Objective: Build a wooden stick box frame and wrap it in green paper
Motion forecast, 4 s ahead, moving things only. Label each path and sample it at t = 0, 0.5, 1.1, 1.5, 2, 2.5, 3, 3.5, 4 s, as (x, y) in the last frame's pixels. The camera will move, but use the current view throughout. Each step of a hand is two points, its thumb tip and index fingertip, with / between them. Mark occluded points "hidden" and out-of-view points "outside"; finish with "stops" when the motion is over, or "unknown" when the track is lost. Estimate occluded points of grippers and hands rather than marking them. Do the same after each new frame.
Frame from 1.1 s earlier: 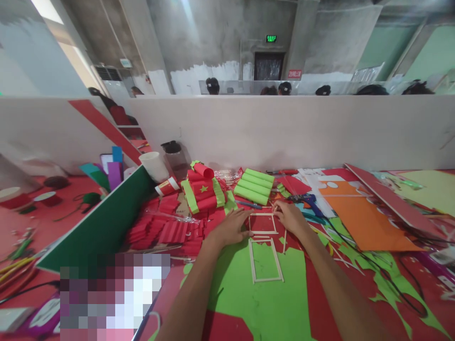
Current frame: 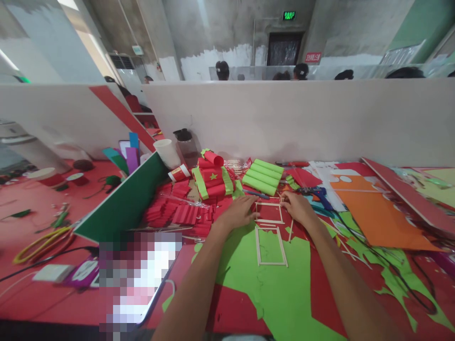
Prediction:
short wooden stick: (280, 201) (280, 201) (280, 200) (281, 200) (281, 201) (272, 205) (268, 208) (274, 205) (281, 199)
left hand: (259, 215)/(260, 201) (246, 210)/(244, 207) (245, 211)/(243, 212) (242, 203)/(243, 204) (249, 202)/(250, 203) stops
right hand: (282, 204)/(280, 201) (281, 204)/(281, 202) (281, 203)/(281, 203) (282, 203)/(281, 204) (282, 203)/(281, 202) (272, 206)/(274, 204) (267, 210)/(271, 209) (276, 204)/(275, 204) (284, 202)/(281, 198)

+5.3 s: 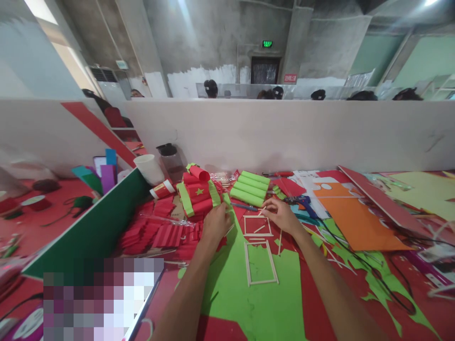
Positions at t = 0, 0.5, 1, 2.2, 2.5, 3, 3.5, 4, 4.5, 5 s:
blue hot glue gun: (302, 201) (302, 201) (302, 201) (299, 200) (302, 197) (306, 188) (312, 177) (314, 185) (321, 190) (307, 196)
short wooden stick: (262, 211) (252, 216) (248, 216) (245, 210) (245, 211) (244, 211) (243, 211) (243, 212) (266, 201) (274, 207)
left hand: (228, 215)/(230, 210) (252, 221)/(257, 214) (247, 218)/(249, 219) (243, 217)/(249, 208) (242, 217)/(249, 210) (242, 217)/(249, 210) (241, 216)/(245, 216) (240, 218)/(248, 212) (265, 204)/(266, 204) (272, 207)/(273, 209)
right hand: (263, 212)/(263, 209) (255, 216)/(253, 216) (293, 192)/(295, 192) (303, 209)/(310, 208) (306, 204)/(313, 208) (309, 196)/(313, 197) (313, 188)/(314, 187) (306, 196)/(308, 197) (303, 198)/(308, 208) (298, 211)/(295, 214)

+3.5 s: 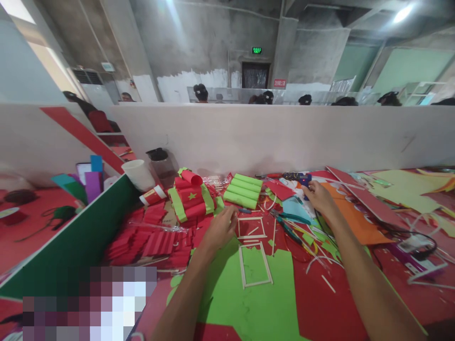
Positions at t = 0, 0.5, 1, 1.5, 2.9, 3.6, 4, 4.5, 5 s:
blue hot glue gun: (299, 178) (300, 186) (308, 189) (296, 196) (277, 199) stops
short wooden stick: (237, 214) (236, 215) (259, 203) (267, 208) (262, 210) stops
left hand: (235, 219)/(239, 219) (234, 221)/(241, 215) (257, 205)/(258, 206) (265, 208)/(265, 211) (260, 208)/(263, 210) (259, 207)/(259, 209) (260, 207)/(259, 209) (259, 208)/(262, 209) (259, 210)/(262, 211)
right hand: (302, 188)/(304, 187) (296, 196)/(299, 198) (293, 198)/(298, 208) (289, 211)/(287, 214) (280, 211)/(282, 216) stops

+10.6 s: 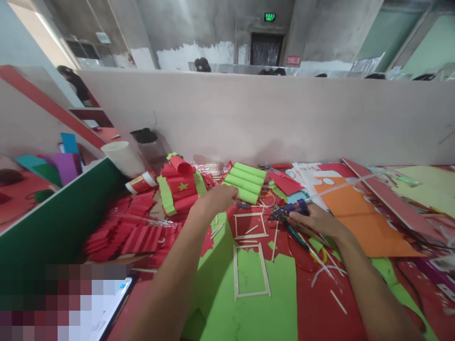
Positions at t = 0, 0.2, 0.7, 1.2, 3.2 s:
short wooden stick: (237, 202) (216, 217) hidden hidden (216, 217)
left hand: (231, 203)/(233, 205) (218, 217)/(220, 216) (217, 228)/(221, 224) (227, 216)/(229, 217) unknown
right hand: (290, 215)/(294, 220) (291, 216)/(294, 219) (289, 214)/(293, 220) (289, 218)/(292, 223) (283, 219)/(284, 222)

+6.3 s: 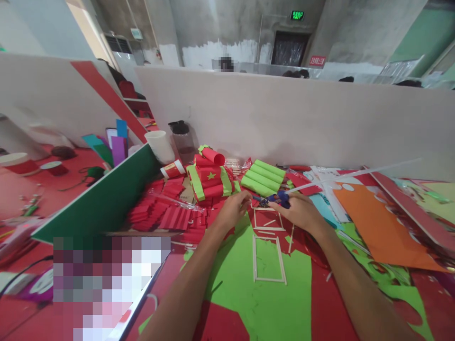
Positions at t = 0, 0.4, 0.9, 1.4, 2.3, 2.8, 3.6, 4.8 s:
blue hot glue gun: (277, 199) (280, 199) (296, 186) (291, 189) (320, 179) (334, 179) (321, 182) (285, 197)
short wooden stick: (251, 202) (250, 201) (267, 201) (268, 201) (260, 197) (255, 199) (290, 197) (247, 203)
right hand: (271, 204)/(279, 208) (275, 203)/(279, 207) (281, 199)/(280, 194) (278, 201)/(277, 193) (302, 186)/(304, 185) (319, 181)/(318, 188) (308, 189)/(308, 195) (283, 203)/(283, 208)

